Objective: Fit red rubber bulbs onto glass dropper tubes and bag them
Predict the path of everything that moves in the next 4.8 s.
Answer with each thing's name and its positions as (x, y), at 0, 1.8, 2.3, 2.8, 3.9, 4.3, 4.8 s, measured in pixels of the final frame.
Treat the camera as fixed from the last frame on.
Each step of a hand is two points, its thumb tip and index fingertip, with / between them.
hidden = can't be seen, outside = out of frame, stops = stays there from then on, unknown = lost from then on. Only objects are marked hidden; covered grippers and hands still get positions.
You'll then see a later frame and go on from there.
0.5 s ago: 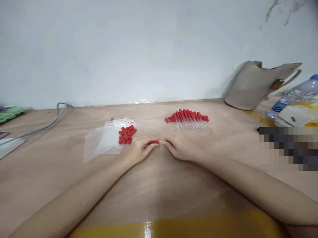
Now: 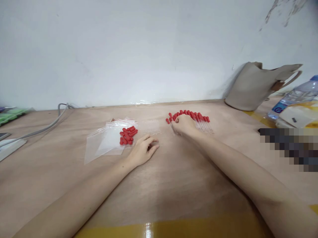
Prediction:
pile of red rubber bulbs: (128, 136) (137, 132) (140, 134) stops
clear zip bags: (116, 138) (121, 135) (129, 136) stops
red rubber bulb: hidden hidden hidden (139, 127) (154, 143) (155, 146) (155, 146)
glass dropper tube: hidden (169, 134) (174, 136) (173, 137) (165, 143) (165, 146) (166, 144)
left hand: (157, 146)/(159, 143) (144, 129)/(143, 126) (144, 124)/(143, 127) (144, 129)/(142, 129) (156, 145)/(157, 146) (157, 147)/(160, 148) (159, 148)/(160, 146)
right hand: (175, 122)/(176, 126) (170, 134)/(172, 135) (177, 138)/(178, 139) (176, 139)/(177, 141) (169, 145)/(167, 146) (169, 147)/(167, 150) (172, 144)/(169, 143)

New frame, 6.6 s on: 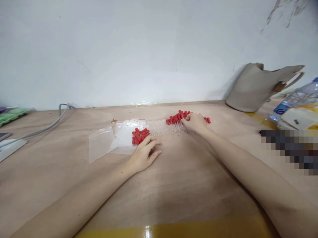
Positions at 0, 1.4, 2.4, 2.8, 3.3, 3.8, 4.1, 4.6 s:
red rubber bulb: hidden (140, 141) (156, 149) (155, 143) (156, 145) (156, 147) (156, 149) (156, 150)
glass dropper tube: hidden (169, 125) (172, 137) (168, 142) (166, 147) (167, 146) (168, 147) (167, 149)
left hand: (160, 151)/(164, 145) (147, 140)/(145, 141) (157, 149)/(160, 148) (157, 144)/(160, 143) (159, 147)/(161, 147) (161, 151)/(161, 148) (161, 151)/(162, 150) (161, 152)/(163, 151)
right hand: (184, 120)/(187, 125) (170, 126)/(172, 127) (178, 140)/(173, 139) (174, 145)/(170, 145) (172, 149)/(168, 149) (173, 147)/(170, 147) (174, 148)/(170, 149) (169, 149)/(169, 152)

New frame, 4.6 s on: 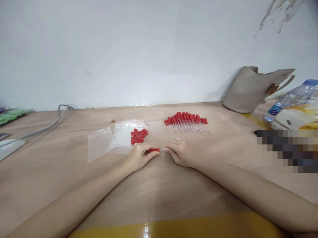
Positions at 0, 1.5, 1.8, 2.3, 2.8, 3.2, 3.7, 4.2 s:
red rubber bulb: hidden hidden hidden (135, 132) (140, 127) (150, 142) (150, 145) (152, 146)
glass dropper tube: hidden hidden (161, 134) (169, 136) (170, 138) (168, 138) (165, 144) (163, 147)
left hand: (159, 152)/(161, 151) (158, 151)/(160, 150) (157, 151)/(159, 149) (143, 131)/(140, 131) (145, 126)/(142, 129) (151, 139)/(154, 137) (154, 145)/(152, 143) (155, 148)/(156, 148)
right hand: (167, 149)/(167, 153) (165, 126)/(167, 126) (162, 127)/(164, 126) (176, 138)/(171, 137) (178, 139)/(174, 140) (177, 140)/(170, 138) (170, 146)/(168, 146) (168, 150)/(164, 150)

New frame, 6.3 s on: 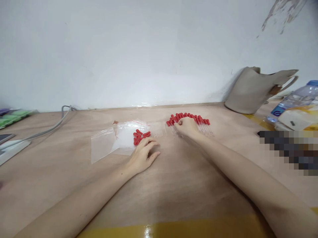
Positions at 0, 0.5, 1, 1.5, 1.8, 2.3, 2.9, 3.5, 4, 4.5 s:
red rubber bulb: hidden hidden hidden (138, 132) (138, 130) (148, 141) (154, 146) (154, 148) stops
glass dropper tube: hidden hidden (163, 134) (169, 138) (169, 140) (168, 142) (166, 147) (165, 148) stops
left hand: (158, 152)/(161, 145) (159, 152)/(161, 149) (159, 153)/(161, 151) (139, 128)/(142, 130) (141, 131)/(141, 133) (147, 142)/(149, 139) (156, 148)/(157, 148) (158, 151)/(159, 150) stops
right hand: (178, 125)/(179, 129) (172, 124)/(175, 126) (165, 128)/(165, 128) (175, 142)/(169, 139) (175, 142)/(171, 141) (174, 145)/(172, 145) (171, 149)/(167, 148) (170, 149)/(167, 148) (169, 150)/(168, 152) (166, 150)/(166, 152)

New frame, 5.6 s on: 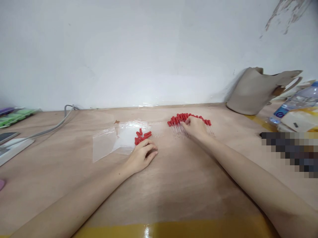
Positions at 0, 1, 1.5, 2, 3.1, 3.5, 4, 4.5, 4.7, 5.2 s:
red rubber bulb: hidden (138, 130) (138, 128) (153, 143) (158, 152) (157, 152) (157, 153) (178, 123) (174, 121) hidden
glass dropper tube: hidden (170, 133) (168, 139) (168, 141) (168, 149) (168, 151) (167, 153) (180, 131) (177, 129) hidden
left hand: (156, 152)/(158, 151) (143, 129)/(137, 131) (140, 128)/(139, 131) (156, 145)/(155, 143) (161, 153)/(163, 155) (162, 154)/(163, 154) (161, 155)/(162, 154) (159, 151)/(160, 143) (159, 150)/(160, 147) (158, 151)/(160, 149)
right hand: (182, 123)/(185, 126) (169, 133)/(169, 133) (174, 143)/(171, 142) (174, 144)/(171, 144) (174, 148)/(170, 150) (173, 150)/(172, 152) (169, 151)/(172, 157) (179, 132)/(179, 136) (175, 125)/(177, 130) (171, 126)/(175, 129)

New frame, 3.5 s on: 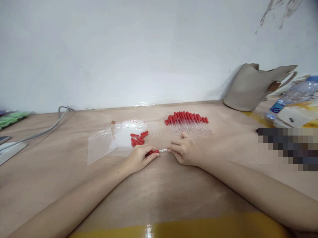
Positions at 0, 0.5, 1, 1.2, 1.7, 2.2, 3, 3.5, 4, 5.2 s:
red rubber bulb: (154, 151) (154, 153) (175, 122) (171, 119) hidden hidden hidden hidden hidden hidden
glass dropper tube: (165, 151) (164, 152) (178, 130) (175, 127) hidden hidden hidden hidden hidden hidden
red rubber bulb: hidden hidden hidden hidden hidden (134, 137) (152, 141) (155, 146) (156, 147) (155, 151)
glass dropper tube: hidden hidden hidden hidden hidden (159, 133) (174, 135) (167, 144) (166, 147) (165, 150)
left hand: (159, 154)/(160, 154) (158, 155)/(159, 153) (156, 151)/(157, 142) (156, 150)/(158, 146) (156, 151)/(157, 149) (140, 135)/(141, 134) (149, 142)/(153, 141) (157, 147)/(159, 148) (158, 149)/(160, 150) (160, 153)/(161, 151)
right hand: (170, 149)/(169, 152) (166, 151)/(170, 156) (176, 131)/(176, 135) (172, 124)/(174, 129) (168, 125)/(173, 128) (160, 129)/(162, 130) (179, 138)/(175, 138) (173, 146)/(169, 145) (171, 148)/(166, 148) (170, 149)/(170, 152)

